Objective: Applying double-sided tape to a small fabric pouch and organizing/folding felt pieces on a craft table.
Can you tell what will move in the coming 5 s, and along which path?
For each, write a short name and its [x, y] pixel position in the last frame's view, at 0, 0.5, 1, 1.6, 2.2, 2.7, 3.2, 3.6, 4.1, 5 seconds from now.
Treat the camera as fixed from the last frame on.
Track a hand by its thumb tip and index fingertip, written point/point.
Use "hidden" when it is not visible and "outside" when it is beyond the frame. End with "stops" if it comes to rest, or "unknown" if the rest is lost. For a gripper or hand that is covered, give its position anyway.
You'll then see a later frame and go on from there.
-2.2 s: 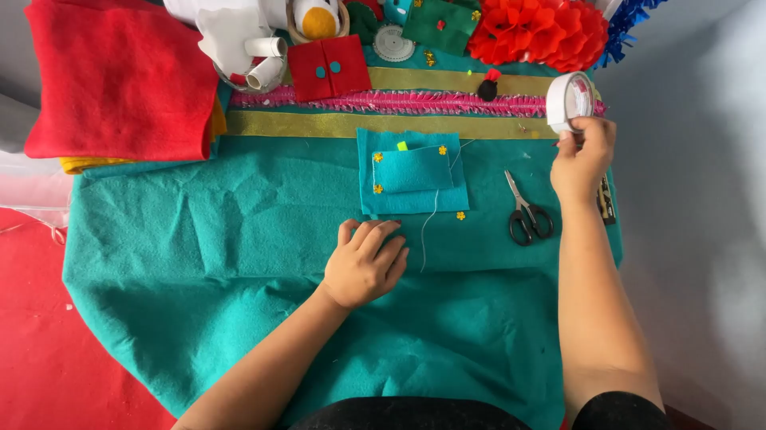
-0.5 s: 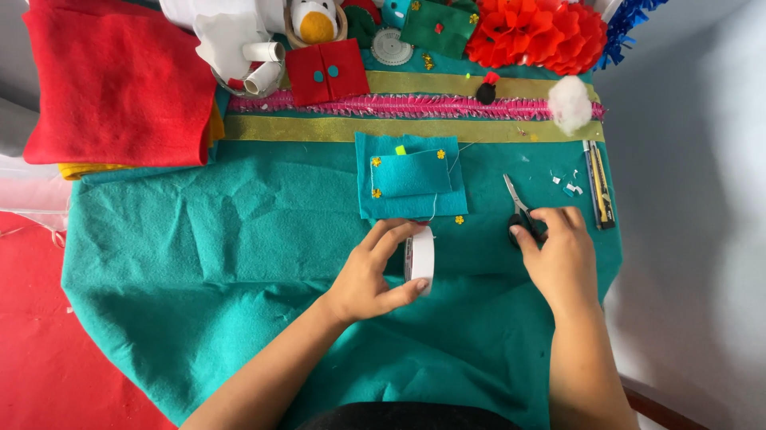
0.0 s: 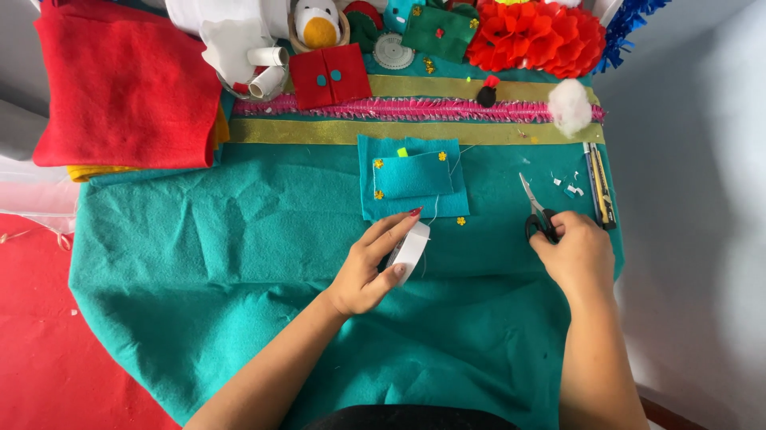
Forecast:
white double-sided tape roll: [408, 252] [411, 258] [414, 259] [415, 257] [415, 257] [416, 257] [418, 257] [417, 256] [534, 194] [568, 184]
black-handled scissors: [537, 213] [480, 264] [468, 263] [470, 265] [469, 263] [471, 264] [480, 256] [477, 252] [512, 224] [478, 248]
small white piece of tape: hidden hidden hidden hidden hidden [443, 236] [453, 235] [475, 212] [483, 206] [436, 230]
left hand: [404, 266]/[421, 216] [415, 278]/[422, 224] [418, 277]/[428, 227] [419, 273]/[431, 227] [419, 272]/[430, 225] [419, 272]/[430, 225] [419, 275]/[428, 223] [425, 282]/[421, 218] [415, 276]/[400, 205] [444, 246]/[435, 210]
right hand: [540, 235]/[554, 225] [479, 294]/[491, 263] [465, 291]/[482, 267] [465, 291]/[485, 268] [466, 290]/[482, 270] [467, 286]/[487, 276] [482, 277]/[498, 263] [449, 273]/[469, 254] [524, 234]/[535, 224] [482, 264]/[495, 242]

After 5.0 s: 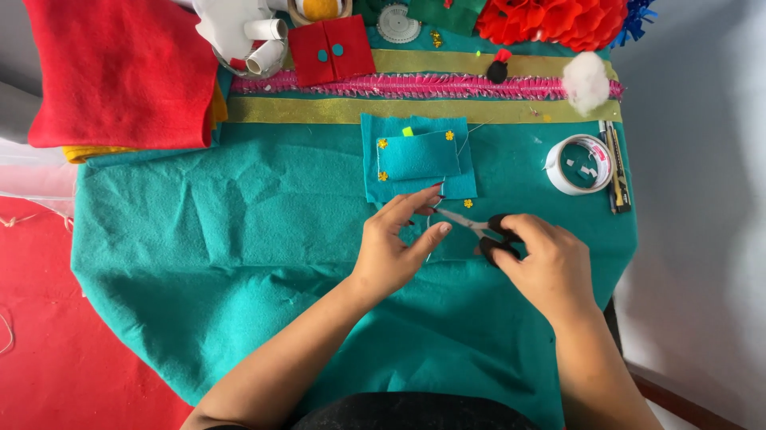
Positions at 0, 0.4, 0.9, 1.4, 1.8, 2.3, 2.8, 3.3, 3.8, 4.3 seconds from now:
black-handled scissors: [483, 231] [483, 245] [536, 201] [516, 189] stops
small white piece of tape: [440, 211] [422, 213] [423, 223] [424, 207] [442, 214] [443, 224] [473, 203] [468, 207] [472, 208] [480, 201]
left hand: [449, 228]/[439, 191] [417, 215]/[418, 213] [431, 217]/[421, 219] [430, 199]/[422, 204] [452, 210]/[442, 214] [445, 227]/[435, 223] [281, 312]/[266, 289] [262, 295]/[257, 307] [246, 327]/[231, 337] [287, 325]/[232, 342]
right hand: [488, 246]/[501, 224] [490, 264]/[497, 234] [538, 221]/[556, 209] [465, 224]/[465, 218] [447, 216]/[447, 217] [448, 218]/[446, 221] [482, 204]/[477, 208] [476, 208]/[473, 213] [480, 210]/[477, 212] [491, 204]/[490, 207]

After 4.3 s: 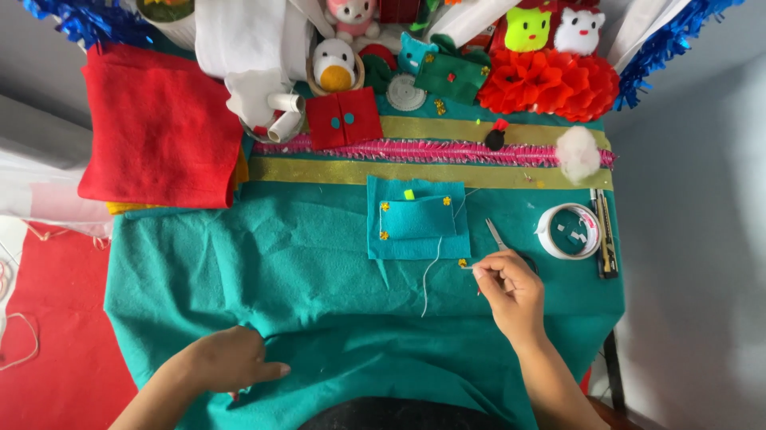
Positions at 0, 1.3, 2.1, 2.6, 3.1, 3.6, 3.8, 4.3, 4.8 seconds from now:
black-handled scissors: [499, 242] [501, 253] [445, 319] [439, 313] [437, 313] [482, 276] [513, 266] stops
small white piece of tape: [468, 268] [421, 261] [429, 268] [432, 275] [428, 275] [400, 260] [394, 264] [400, 273] [405, 278]
left hand: [288, 369]/[237, 385] [411, 266]/[414, 267] [417, 273]/[416, 278] [424, 281]/[422, 283] [420, 280]/[418, 285] [398, 262]/[400, 271] [392, 264]/[389, 265] [398, 275]/[389, 274] [405, 280]/[396, 279]
right hand: [478, 271]/[476, 273] [502, 269]/[522, 259] [435, 340]/[445, 326] [435, 335]/[437, 323] [430, 334]/[439, 323] [469, 286]/[497, 274] [520, 284]/[541, 271] [508, 246]/[516, 244] [513, 239]/[515, 238]

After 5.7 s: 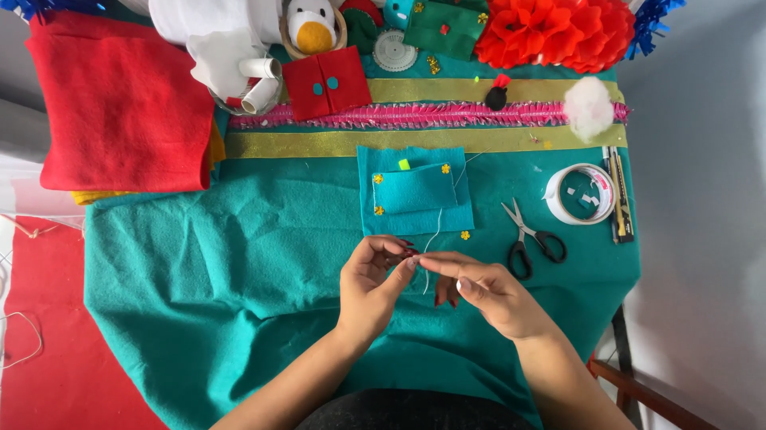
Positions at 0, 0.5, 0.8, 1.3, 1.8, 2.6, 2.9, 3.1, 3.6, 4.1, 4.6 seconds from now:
small white piece of tape: [415, 257] hidden hidden hidden [497, 250] [486, 250] stops
left hand: [416, 261]/[403, 253] [421, 259]/[414, 253] [412, 258]/[407, 254] [411, 256]/[409, 256] [464, 267]/[463, 247] [476, 325]/[481, 250] [481, 329]/[485, 254] [487, 327]/[489, 252] [491, 319]/[488, 247] [494, 308]/[488, 243] [482, 310]/[482, 248]
right hand: [459, 280]/[423, 264] [554, 257]/[514, 235] [580, 225]/[575, 209] [584, 214]/[573, 212] [506, 239]/[512, 231] [503, 260]/[492, 249] [492, 255]/[488, 248] [496, 255]/[488, 250] [495, 250]/[486, 250] [494, 249]/[483, 251] [490, 252]/[483, 257]

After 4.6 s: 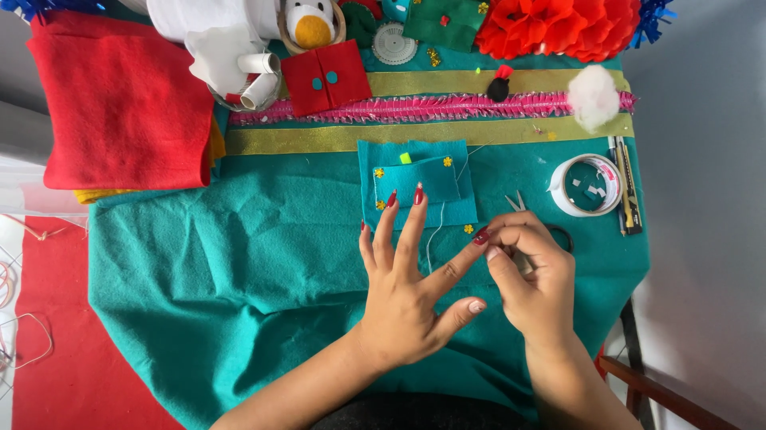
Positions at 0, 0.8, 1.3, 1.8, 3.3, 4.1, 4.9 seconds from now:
small white piece of tape: [488, 241] [486, 241] [484, 240] [485, 240] [461, 230] [479, 253] [469, 264]
left hand: [483, 305]/[483, 242] [479, 295]/[486, 243] [475, 293]/[483, 239] [470, 292]/[484, 242] [449, 285]/[458, 226] [466, 319]/[477, 253] [457, 284]/[462, 271]
right hand: [492, 246]/[484, 251] [489, 246]/[482, 251] [486, 243]/[480, 248] [486, 244]/[479, 249] [468, 237]/[456, 231] [483, 258]/[474, 255] [475, 264]/[475, 262]

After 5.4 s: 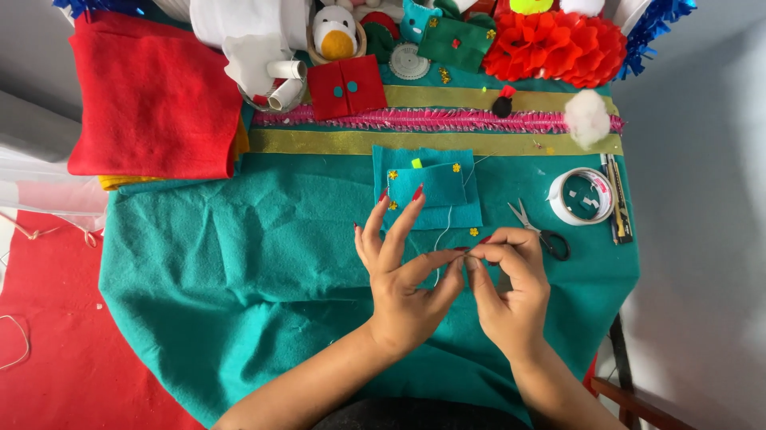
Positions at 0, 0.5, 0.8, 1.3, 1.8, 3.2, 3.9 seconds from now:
small white piece of tape: [466, 253] [451, 245] [444, 244] [441, 242] [453, 246] [455, 251] hidden
small yellow flower embellishment: [474, 232] [474, 232] [474, 232] [474, 232] [464, 248] [457, 248] [466, 195]
left hand: [461, 256]/[462, 261] [448, 249]/[453, 244] [443, 247]/[445, 242] [440, 242]/[443, 240] [449, 249]/[451, 243] [449, 256]/[455, 244] [450, 252]/[462, 205]
right hand: [470, 258]/[470, 252] [526, 235]/[516, 234] [507, 237]/[499, 231] [476, 238]/[480, 237] [464, 246]/[465, 253] [456, 245]/[453, 240] [469, 192]/[474, 193]

